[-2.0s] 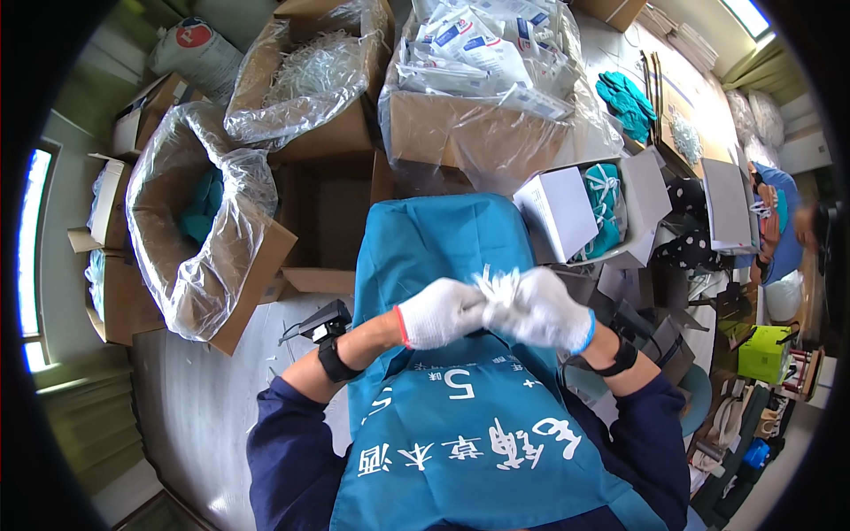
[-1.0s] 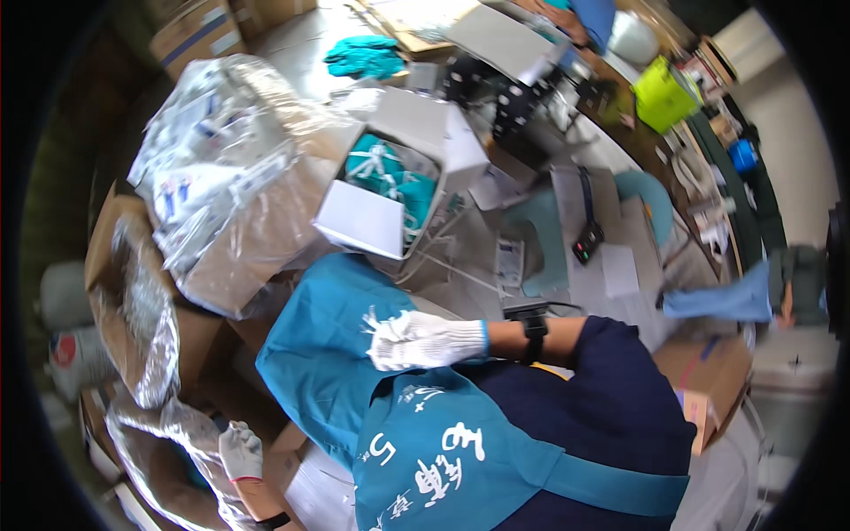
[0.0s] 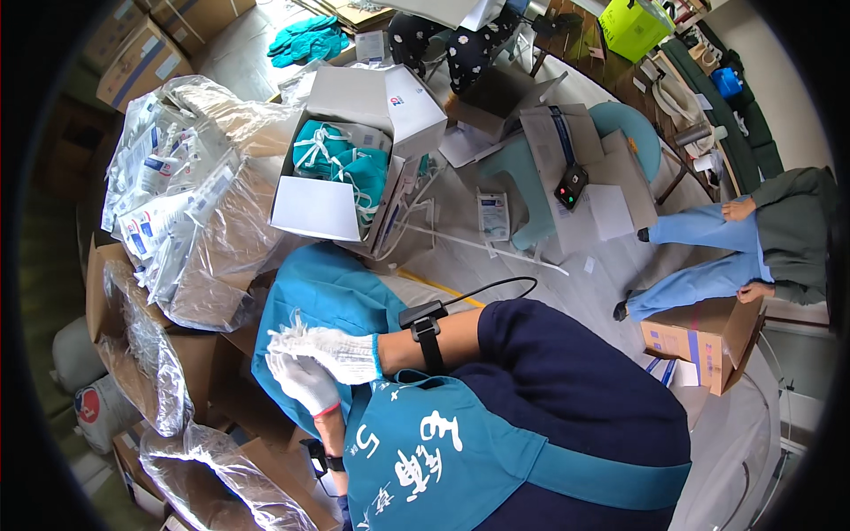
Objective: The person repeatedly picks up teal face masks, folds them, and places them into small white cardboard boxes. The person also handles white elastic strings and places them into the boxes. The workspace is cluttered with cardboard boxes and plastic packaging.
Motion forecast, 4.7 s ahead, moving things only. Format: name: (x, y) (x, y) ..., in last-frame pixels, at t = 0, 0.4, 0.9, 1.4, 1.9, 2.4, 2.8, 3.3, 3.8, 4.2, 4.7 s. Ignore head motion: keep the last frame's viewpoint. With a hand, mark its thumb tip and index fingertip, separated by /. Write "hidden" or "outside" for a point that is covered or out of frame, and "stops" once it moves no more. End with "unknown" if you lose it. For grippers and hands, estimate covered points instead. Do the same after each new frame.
bunch of white elastic strings: (288, 337) (230, 368) (217, 378) hidden hidden hidden hidden hidden hidden hidden hidden
pair of teal face masks: hidden hidden hidden hidden (355, 175) (355, 173) (316, 122) (261, 298) (267, 298) (269, 355) (240, 354)
left hand: (296, 350)/(282, 339) (227, 371)/(240, 358) (213, 379)/(223, 367) (147, 384)/(151, 387) (278, 396)/(277, 391) (287, 400)/(286, 394) (285, 392)/(283, 384) (305, 325)/(284, 318) (296, 389)/(283, 391) (275, 378)/(264, 376) (241, 369)/(236, 361)
right hand: (292, 349)/(279, 347) (321, 315)/(314, 328) (416, 230)/(432, 247) (397, 250)/(410, 265) (369, 158)/(366, 148) (363, 169)/(369, 155) (344, 89)/(353, 87) (274, 242)/(275, 239) (289, 241)/(289, 250) (282, 292)/(282, 298) (256, 337)/(253, 332)

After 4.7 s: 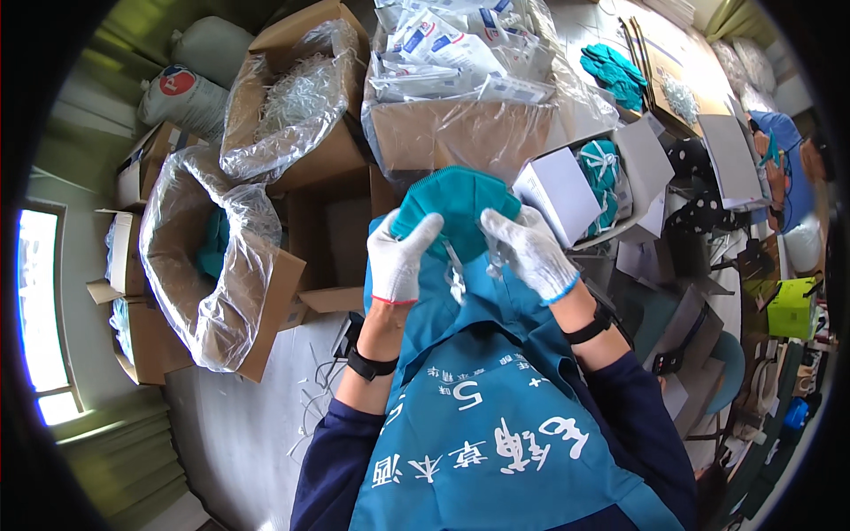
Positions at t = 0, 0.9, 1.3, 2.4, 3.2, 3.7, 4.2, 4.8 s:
pair of teal face masks: (454, 208) (438, 200) (444, 277) (396, 210) (480, 303) (274, 252) hidden hidden
bunch of white elastic strings: hidden (475, 170) (467, 116) (428, 244) (463, 167) (472, 223) (485, 192) (493, 178)
left hand: (436, 217)/(433, 206) (462, 215)/(461, 211) (454, 284)/(448, 265) (362, 194)/(389, 191) (475, 302)/(469, 300) (260, 272)/(262, 272) (371, 253)/(367, 230) (463, 233)/(470, 253)
right hand: (487, 218)/(475, 209) (481, 164)/(476, 166) (461, 124)/(461, 126) (429, 232)/(421, 233) (460, 174)/(456, 176) (475, 224)/(476, 228) (491, 173)/(480, 182) (496, 170)/(480, 179)

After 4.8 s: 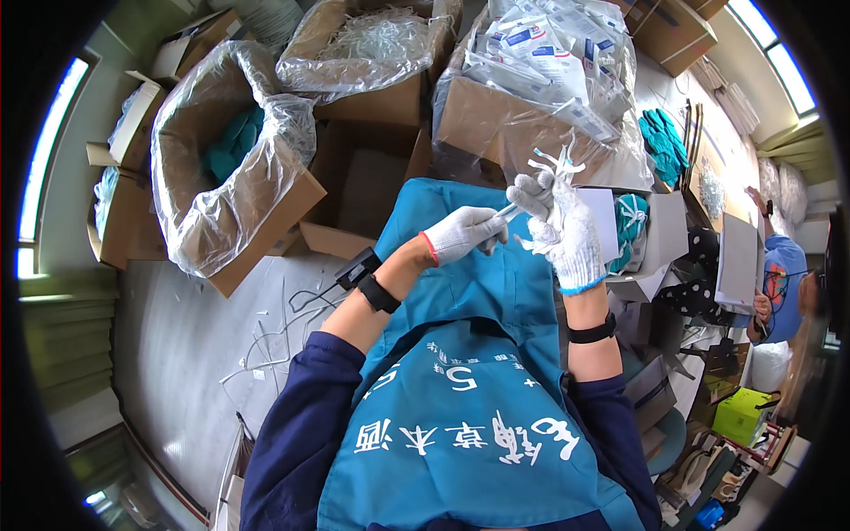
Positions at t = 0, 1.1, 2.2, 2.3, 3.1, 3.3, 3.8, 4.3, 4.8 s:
bunch of white elastic strings: (555, 186) (521, 374) (590, 178) (603, 171) (585, 180) (573, 190) (540, 199) (485, 359) (493, 362)
left hand: (507, 222)/(503, 243) (438, 394)/(433, 387) (373, 218)/(372, 230) (408, 194)/(410, 203) (548, 249)/(547, 235) (541, 251)/(531, 248) (521, 286)/(498, 306) (451, 377)/(448, 376) (391, 387)/(389, 380)
right hand: (562, 180)/(547, 181) (527, 409)/(526, 417) (599, 189)/(587, 197) (616, 157)/(605, 166) (601, 161)/(601, 196) (589, 166)/(584, 197) (528, 214)/(516, 216) (480, 399)/(491, 390) (488, 407)/(496, 402)

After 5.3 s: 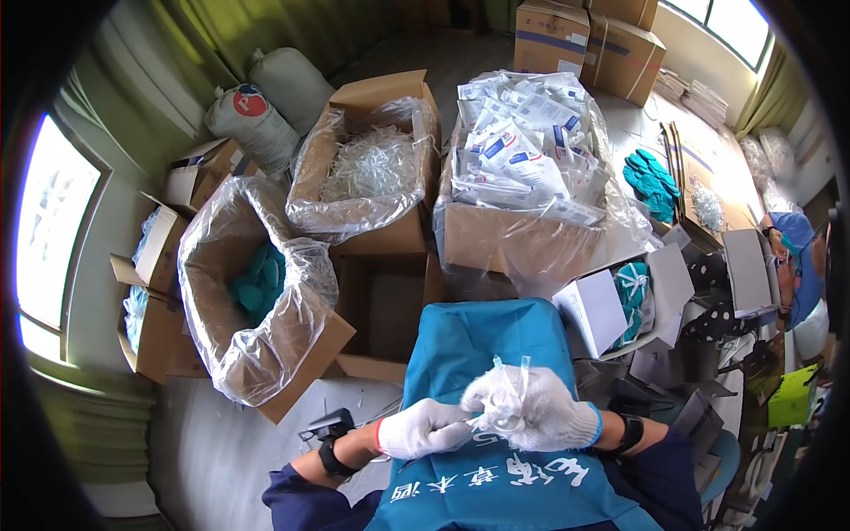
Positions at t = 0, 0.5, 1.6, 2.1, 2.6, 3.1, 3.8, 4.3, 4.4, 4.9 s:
bunch of white elastic strings: (505, 394) (521, 430) (485, 314) (452, 326) (356, 161) hidden hidden hidden hidden hidden
left hand: (459, 434)/(456, 448) (483, 468)/(472, 475) (482, 337)/(469, 318) (450, 339)/(460, 333) (381, 184)/(372, 186) (406, 272)/(415, 285) (455, 340)/(447, 352) stops
right hand: (486, 433)/(483, 425) (515, 474)/(502, 476) (484, 314)/(467, 317) (495, 335)/(471, 331) (565, 357)/(557, 359) (556, 364)/(547, 365) (627, 292)/(645, 277) (612, 305)/(633, 287) (617, 301)/(636, 288) (641, 280)/(642, 285)

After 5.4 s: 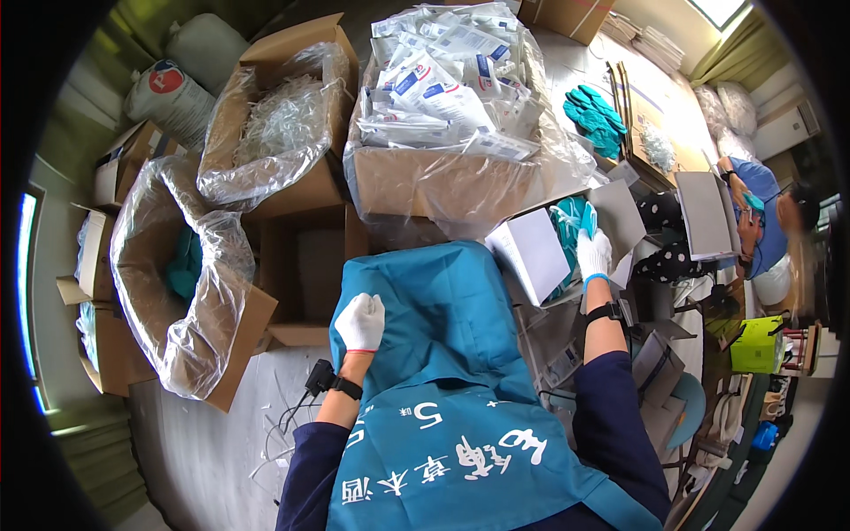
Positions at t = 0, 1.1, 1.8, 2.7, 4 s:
pair of teal face masks: (586, 223) (617, 203) (482, 241) (351, 248) (504, 214)
left hand: (377, 296)/(369, 313) (380, 294)/(371, 299) (302, 248)/(294, 244) (340, 257)/(336, 247) (409, 311)/(420, 330)
right hand: (585, 230)/(592, 232) (622, 228)/(621, 224) (503, 247)/(476, 245) (451, 288)/(450, 275) (539, 212)/(518, 197)

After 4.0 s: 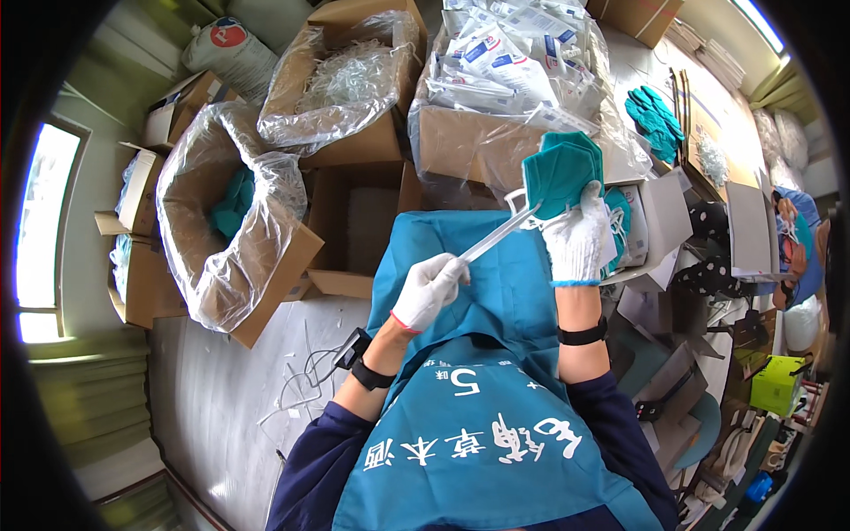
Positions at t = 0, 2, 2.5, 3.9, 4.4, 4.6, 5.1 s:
pair of teal face masks: (562, 174) (424, 264) (444, 228) (423, 260) (396, 250) (393, 250) (312, 267)
bunch of white elastic strings: (511, 223) (424, 128) (465, 307) (458, 215) (427, 184) (420, 176) (494, 163)
left hand: (457, 258)/(464, 281) (417, 268)/(414, 260) (424, 222)/(441, 245) (440, 264)/(442, 263) (414, 251)/(410, 252) (411, 249)/(407, 252) (303, 262)/(305, 255)
right hand: (595, 182)/(576, 167) (419, 127)/(422, 131) (439, 219)/(417, 211) (451, 213)/(440, 220) (420, 183)/(410, 197) (411, 173)/(407, 189) (497, 169)/(499, 176)

